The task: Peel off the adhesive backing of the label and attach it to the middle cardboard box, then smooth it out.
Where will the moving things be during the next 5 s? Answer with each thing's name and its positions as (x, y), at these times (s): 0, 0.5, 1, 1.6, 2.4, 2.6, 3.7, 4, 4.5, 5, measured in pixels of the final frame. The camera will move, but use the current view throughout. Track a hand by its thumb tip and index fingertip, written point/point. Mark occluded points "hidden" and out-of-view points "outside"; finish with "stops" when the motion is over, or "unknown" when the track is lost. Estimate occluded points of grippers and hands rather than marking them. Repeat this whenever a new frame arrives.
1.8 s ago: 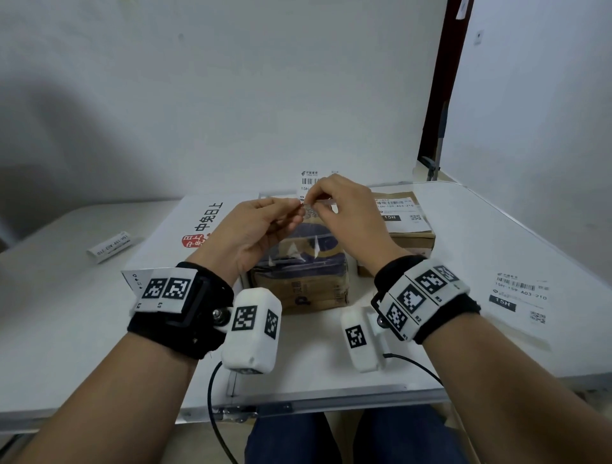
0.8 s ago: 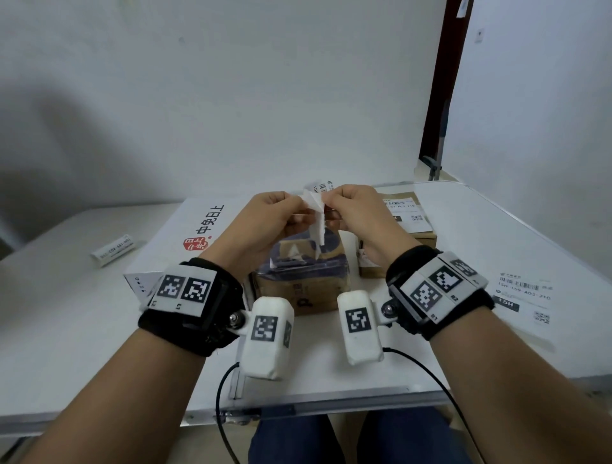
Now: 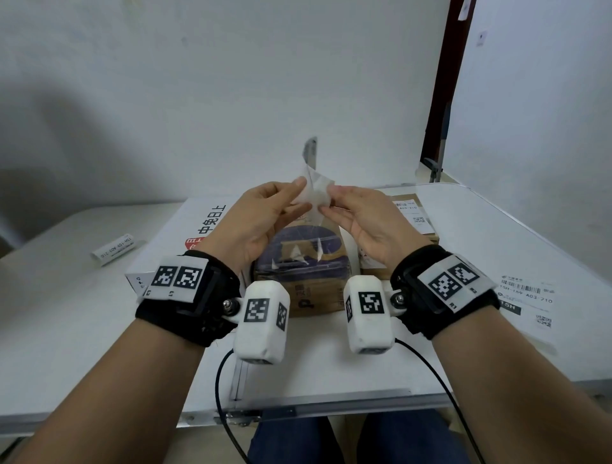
white printed shipping label: (315, 182) (310, 176) (297, 181) (267, 169) (283, 174) (269, 179) (305, 174) (320, 181) (322, 196) (318, 208)
blank white backing paper: hidden hidden (281, 190) (232, 179) (155, 196) (155, 210) hidden hidden hidden hidden
left hand: (305, 182)/(301, 192) (297, 183)/(293, 189) (273, 181)/(267, 189) (215, 182)/(216, 183) (123, 210)/(124, 203) (134, 213)/(136, 205) (305, 167)/(309, 180) (315, 189)/(321, 187) (314, 198)/(318, 200) (305, 213)/(304, 215)
right hand: (330, 187)/(321, 193) (321, 191)/(325, 189) (310, 184)/(313, 179) (293, 184)/(297, 181) (311, 189)/(315, 185) (300, 188)/(303, 185) (315, 191)/(313, 186) (336, 182)/(326, 176) (331, 194)/(332, 172) (327, 220)/(328, 187)

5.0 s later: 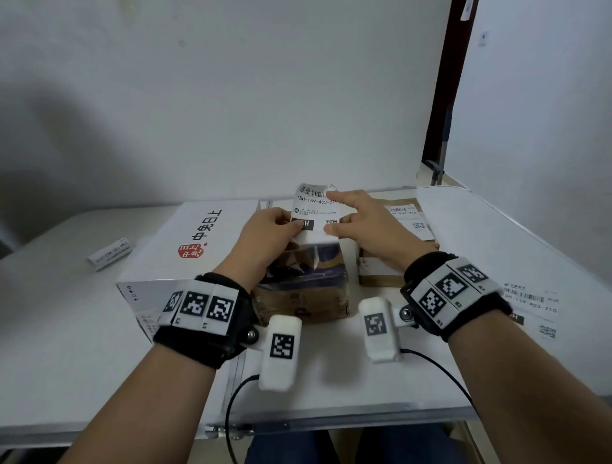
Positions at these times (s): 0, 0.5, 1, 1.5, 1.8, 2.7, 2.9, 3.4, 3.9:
white printed shipping label: (315, 214) (310, 232) (314, 239) (315, 241) (315, 242) (316, 241) (316, 241) (315, 243) (316, 248)
left hand: (301, 219)/(300, 221) (291, 237)/(294, 214) (296, 243)/(300, 240) (297, 246)/(300, 240) (298, 247)/(301, 241) (298, 248)/(302, 243) (301, 250)/(302, 244) (301, 252)/(310, 244) (299, 257)/(320, 247)
right hand: (323, 227)/(325, 192) (317, 241)/(316, 204) (319, 246)/(316, 207) (321, 250)/(317, 209) (327, 251)/(322, 225) (324, 242)/(319, 216) (324, 243)/(320, 217) (324, 240)/(319, 223) (323, 233)/(307, 233)

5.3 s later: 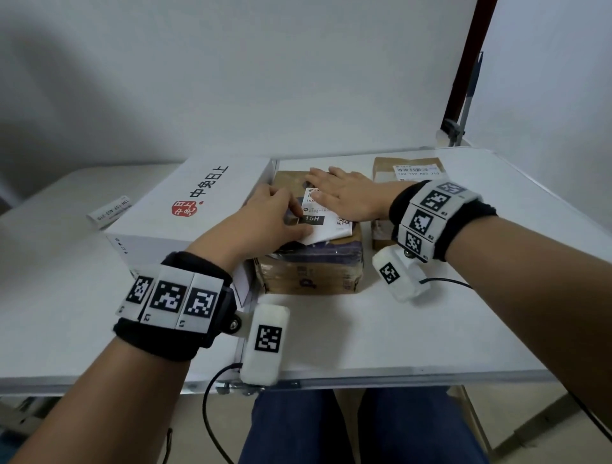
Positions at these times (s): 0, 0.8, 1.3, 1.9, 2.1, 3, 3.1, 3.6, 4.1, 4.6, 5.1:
white printed shipping label: (323, 217) (327, 224) (331, 223) (324, 241) (327, 235) (329, 227) (330, 226) (330, 224) (331, 218) (321, 221) (319, 220)
left hand: (312, 225)/(300, 213) (317, 227)/(317, 209) (323, 227)/(311, 207) (315, 236)/(305, 222) (315, 240)/(300, 221) (315, 239)/(299, 221) (316, 239)/(298, 222) (318, 239)/(302, 223) (323, 222)/(306, 211) (305, 263)/(305, 201) (308, 262)/(309, 199)
right hand: (314, 194)/(309, 175) (342, 195)/(354, 174) (360, 186)/(369, 166) (295, 210)/(292, 187) (297, 200)/(295, 181) (313, 191)/(312, 171) (319, 189)/(321, 168) (325, 189)/(331, 164) (321, 186)/(319, 163) (321, 202)/(319, 177) (320, 218)/(320, 189)

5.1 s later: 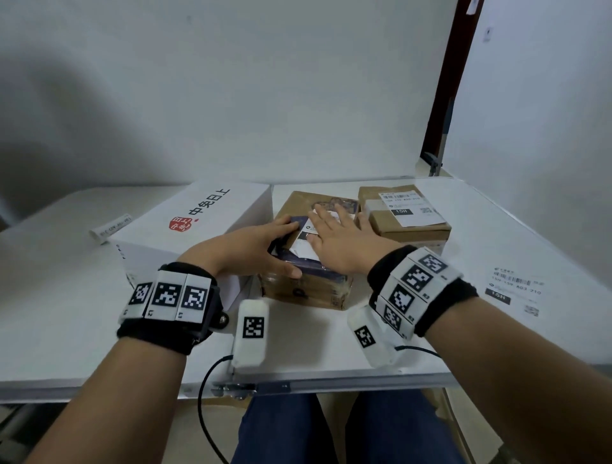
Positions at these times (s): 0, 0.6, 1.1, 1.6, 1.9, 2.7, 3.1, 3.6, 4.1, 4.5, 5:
white printed shipping label: (310, 237) (321, 235) (334, 216) (325, 214) (330, 211) (339, 220) (346, 223) (348, 204) stops
brown cardboard box with purple print: (312, 255) (314, 253) (326, 240) (326, 240) (324, 241) (329, 242) (330, 241) (331, 241) (332, 231) (298, 212) (298, 212)
small brown labelled cardboard box: (404, 219) (404, 219) (404, 219) (404, 219) (404, 219) (404, 219) (404, 219) (404, 219) (404, 223) (388, 223) (367, 215)
left hand: (299, 273)/(301, 218) (303, 274)/(299, 220) (335, 251)/(315, 230) (317, 260)/(308, 215) (317, 260)/(309, 216) (319, 262)/(311, 217) (320, 261)/(313, 216) (322, 261)/(314, 216) (320, 251)/(323, 202) (398, 222)/(409, 190) (362, 228)/(370, 200)
right hand: (310, 235)/(311, 210) (315, 246)/(314, 220) (338, 222)/(334, 203) (329, 211)/(334, 193) (318, 221)/(322, 202) (331, 233)/(340, 209) (349, 232)/(359, 208) (361, 228)/(370, 205) (413, 217)/(424, 199) (394, 224)/(404, 208) (372, 222)/(377, 201)

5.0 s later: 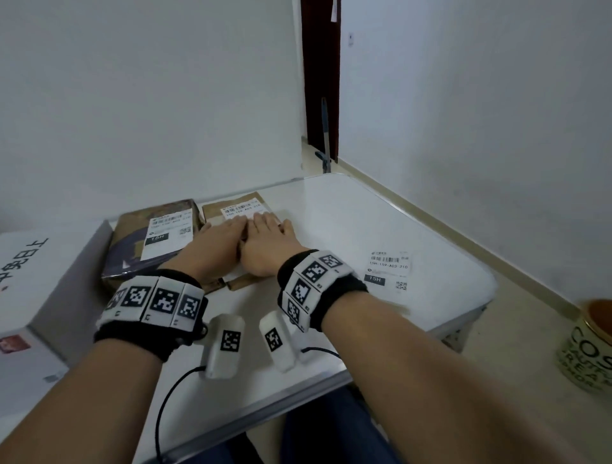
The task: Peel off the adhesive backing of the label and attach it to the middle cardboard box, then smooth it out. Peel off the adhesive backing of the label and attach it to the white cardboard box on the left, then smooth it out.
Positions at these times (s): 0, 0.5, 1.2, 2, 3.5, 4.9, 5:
small brown labelled cardboard box: (239, 232) (246, 217) (254, 202) stops
white printed shipping label: (388, 274) (388, 274) (382, 272) (206, 196) (24, 242) (21, 220) (20, 223)
left hand: (239, 247)/(244, 215) (244, 228)/(261, 202) (269, 214)/(276, 189) (174, 166)/(175, 136) outside/(6, 227) outside outside
right hand: (244, 240)/(250, 215) (263, 220)/(272, 201) (398, 250)/(398, 246) (219, 158)/(205, 155) outside (70, 187)/(76, 194) (74, 189)/(82, 195)

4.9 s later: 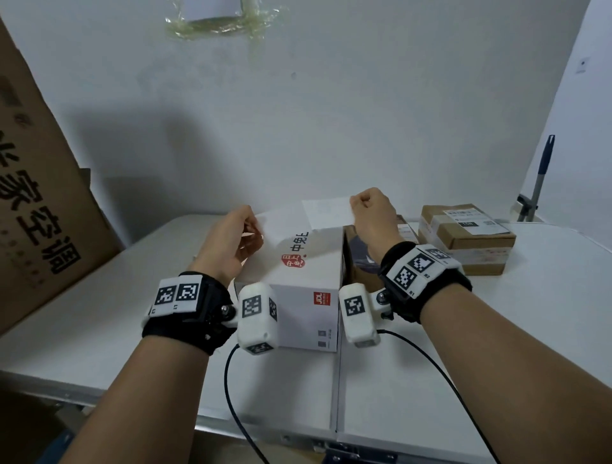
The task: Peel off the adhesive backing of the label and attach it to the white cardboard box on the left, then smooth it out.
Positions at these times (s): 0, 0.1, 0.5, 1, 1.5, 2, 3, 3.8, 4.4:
white printed shipping label: (328, 212) (324, 214) (351, 208) (327, 204) (293, 214) (305, 223) (312, 238) (313, 247) (314, 254)
blank white backing paper: (280, 220) (274, 221) (214, 245) hidden hidden hidden hidden hidden hidden
left hand: (254, 225)/(254, 225) (245, 225)/(244, 225) (187, 261)/(190, 258) (212, 261)/(214, 271) (283, 193)/(295, 201) (287, 228)/(296, 209) (296, 256)/(303, 242) (295, 258)/(305, 254) (301, 256)/(307, 254)
right hand: (356, 194)/(353, 200) (356, 196)/(354, 201) (369, 194)/(366, 197) (345, 185)/(344, 189) (287, 196)/(294, 197) (306, 228)/(302, 211) (329, 212)/(328, 201) (320, 222)/(320, 228) (316, 232)/(320, 234)

